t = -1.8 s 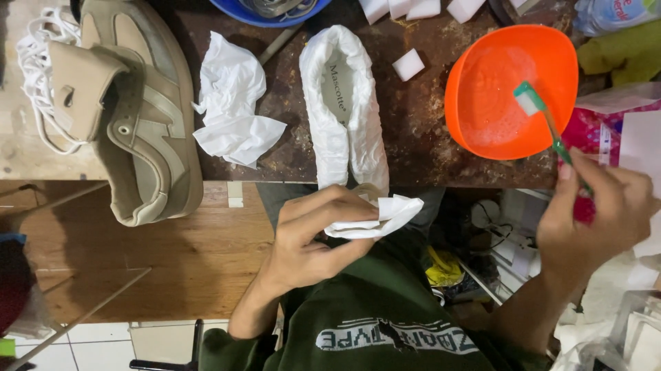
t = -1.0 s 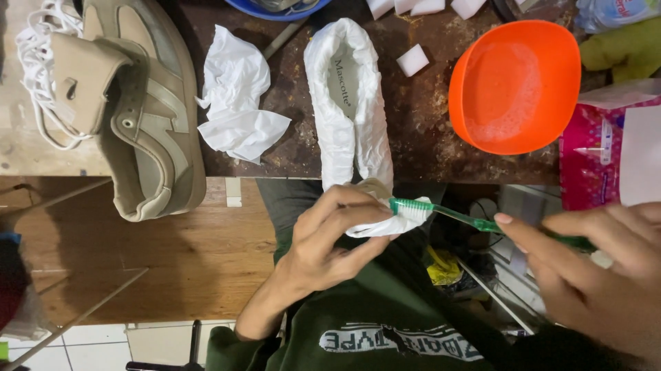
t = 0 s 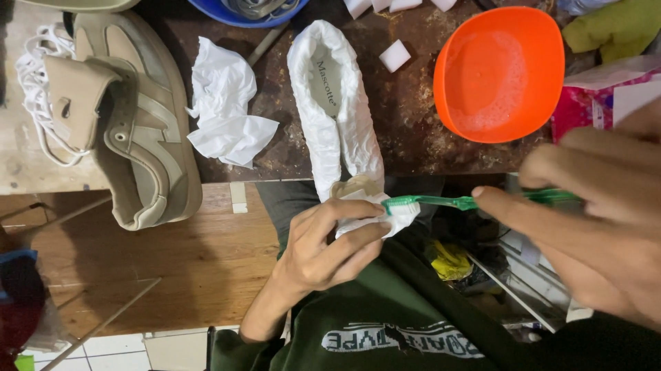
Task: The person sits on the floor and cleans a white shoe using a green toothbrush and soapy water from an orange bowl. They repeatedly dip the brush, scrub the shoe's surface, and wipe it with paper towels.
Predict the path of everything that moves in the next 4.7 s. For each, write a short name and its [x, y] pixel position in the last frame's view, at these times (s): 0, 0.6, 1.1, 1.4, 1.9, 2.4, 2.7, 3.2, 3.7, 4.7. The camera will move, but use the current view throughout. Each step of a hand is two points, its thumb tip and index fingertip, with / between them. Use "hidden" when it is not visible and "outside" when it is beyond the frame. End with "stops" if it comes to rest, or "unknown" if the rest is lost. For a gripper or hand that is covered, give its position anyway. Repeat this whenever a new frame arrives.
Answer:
green toothbrush: [463, 202] [499, 152] [550, 97] [536, 91] [550, 109] [544, 121] [535, 121] [531, 123] [403, 191] [411, 185]
folded white paper towel: [378, 216] [384, 212] [366, 200] [348, 179] [340, 167] stops
left hand: [379, 231]/[383, 225] [378, 226]/[379, 222] [370, 208]/[363, 195] [347, 178]/[335, 162] [330, 153]/[327, 136] [343, 176]/[329, 145] [351, 187]/[346, 154] [350, 194]/[344, 155] [348, 190]/[342, 148] [350, 190]/[336, 143]
right hand: [527, 211]/[486, 185] [551, 159]/[549, 151] [574, 119]/[570, 97] [560, 116]/[554, 94] [566, 130]/[569, 112] [558, 148]/[562, 124] [549, 147]/[548, 125] [545, 149]/[549, 127] [423, 209]/[419, 198] [429, 196]/[425, 184]

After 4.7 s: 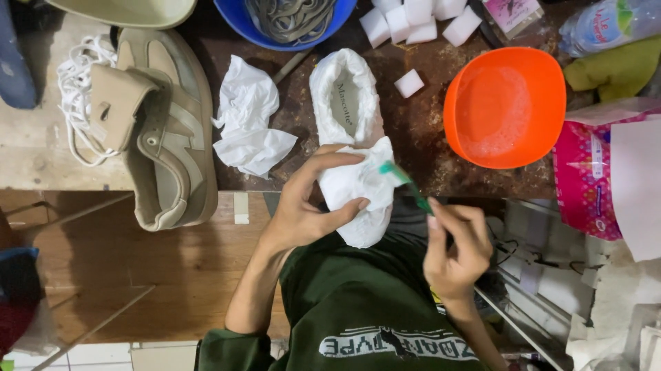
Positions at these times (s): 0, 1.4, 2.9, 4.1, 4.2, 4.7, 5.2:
green toothbrush: [420, 201] [495, 181] [411, 214] [413, 195] [417, 195] [407, 200] [403, 206]
folded white paper towel: [359, 179] [365, 173] [368, 186] [361, 176] [361, 174] [370, 167] [371, 169]
left hand: [364, 202]/[356, 157] [366, 198]/[363, 154] [372, 207]/[357, 155] [373, 199]/[351, 150] [371, 198]/[349, 148] [365, 184]/[360, 147] [354, 198]/[363, 152]
right hand: [437, 212]/[434, 201] [508, 202]/[512, 187] [425, 223]/[422, 217] [425, 205]/[423, 198] [426, 202]/[424, 195] [421, 207]/[419, 203] [420, 212]/[417, 206]

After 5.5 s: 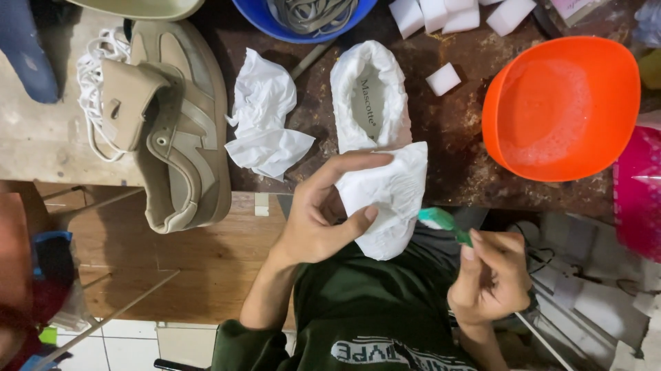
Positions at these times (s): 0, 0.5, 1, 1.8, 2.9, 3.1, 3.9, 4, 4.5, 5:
green toothbrush: [462, 236] [467, 225] [604, 136] [609, 142] [454, 226] [460, 226] [462, 220] [458, 219] [474, 253] [477, 214]
folded white paper towel: [384, 185] [391, 176] [388, 184] [382, 182] [380, 190] [383, 194] [390, 216] stops
left hand: [374, 205]/[381, 162] [391, 198]/[372, 147] [391, 204]/[372, 157] [391, 199]/[374, 161] [389, 209]/[367, 153] [389, 215]/[369, 157] [394, 234]/[383, 186] [396, 232]/[383, 192] [395, 230]/[369, 202] [398, 234]/[371, 211]
right hand: [468, 245]/[470, 239] [478, 238]/[477, 228] [608, 162]/[615, 144] [622, 162]/[626, 147] [478, 226]/[468, 227] [517, 237]/[479, 225] [583, 259]/[495, 208] [581, 260]/[501, 208] [504, 290]/[518, 262] [540, 243]/[507, 206]

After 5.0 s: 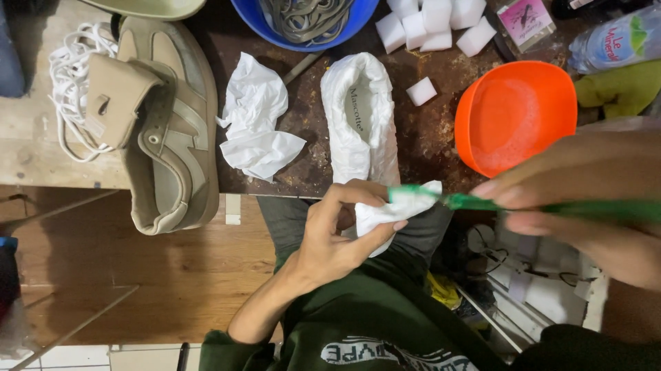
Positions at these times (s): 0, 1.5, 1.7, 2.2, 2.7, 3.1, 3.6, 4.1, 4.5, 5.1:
green toothbrush: [475, 203] [542, 162] stops
folded white paper towel: [397, 207] [408, 206] [413, 218] [414, 249] [406, 255] [407, 254] [409, 248] [412, 242] [409, 239] [407, 224]
left hand: [401, 226]/[377, 205] [416, 223]/[410, 201] [409, 233]/[413, 214] [405, 267]/[416, 261] [388, 259]/[400, 251] [402, 276]/[402, 252] [412, 259]/[414, 258] [413, 255]/[411, 252] [415, 253]/[412, 241] [405, 238]/[405, 217]
right hand: [524, 226]/[498, 196] [533, 181]/[553, 178] [521, 208]/[597, 190] [430, 258]/[439, 257] [427, 265]/[437, 266] [431, 262]/[435, 260] [439, 255]/[428, 255] [428, 255]/[422, 248] [433, 247]/[422, 243] [432, 219]/[431, 212]

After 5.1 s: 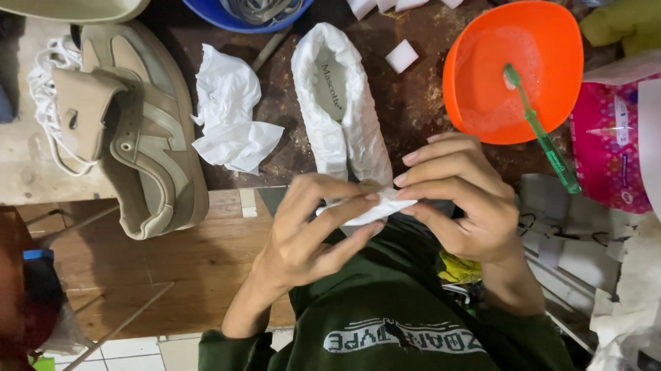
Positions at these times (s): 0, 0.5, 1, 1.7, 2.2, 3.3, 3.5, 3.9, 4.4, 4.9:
green toothbrush: [536, 124] [536, 124] [536, 124] [536, 124] [536, 124] [550, 90] [553, 89] [556, 98] [535, 128] [529, 157]
folded white paper towel: [374, 207] [375, 202] [356, 212] [355, 213] [348, 213] [359, 196] [353, 199] [348, 187] [352, 182] [357, 184]
left hand: [374, 222]/[370, 201] [360, 217]/[360, 199] [336, 229]/[332, 208] [334, 235]/[333, 216] [343, 235]/[327, 211] [348, 210]/[344, 202] [345, 212]/[341, 202] [339, 203]/[329, 191] [339, 195]/[331, 181] [360, 199]/[338, 177]
right hand: [399, 200]/[399, 192] [386, 210]/[397, 176] [382, 208]/[389, 205] [386, 210]/[390, 210] [384, 207]/[385, 209] [577, 124]/[567, 85] [571, 126]/[569, 84] [579, 125]/[566, 98] [560, 155]/[552, 131] [541, 185]/[549, 163]

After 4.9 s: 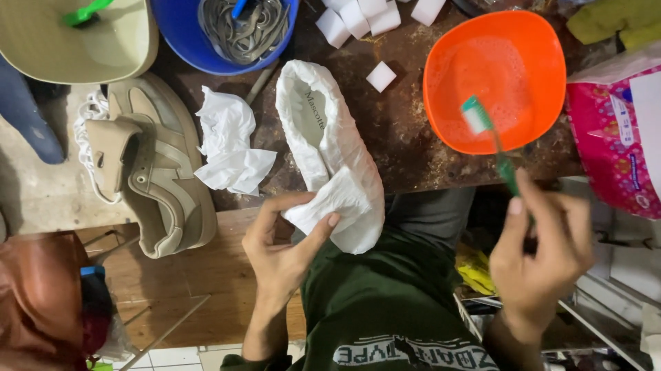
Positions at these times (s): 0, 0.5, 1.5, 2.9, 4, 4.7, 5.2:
green toothbrush: [505, 168] [396, 217] [386, 217] [391, 221] [510, 110] [558, 90] [563, 108]
folded white paper towel: [330, 204] [333, 206] [327, 206] [319, 194] [326, 194] [328, 188] [316, 179]
left hand: [334, 218]/[312, 199] [334, 221]/[318, 208] [330, 215]/[315, 211] [317, 199]/[308, 189] [316, 209]/[312, 180] [309, 205]/[298, 173] [296, 189]/[295, 163]
right hand: [518, 197]/[523, 174] [415, 243]/[407, 223] [401, 235]/[399, 222] [405, 217]/[404, 210] [523, 113]/[543, 113] [559, 98]/[582, 97] [570, 118]/[575, 116]

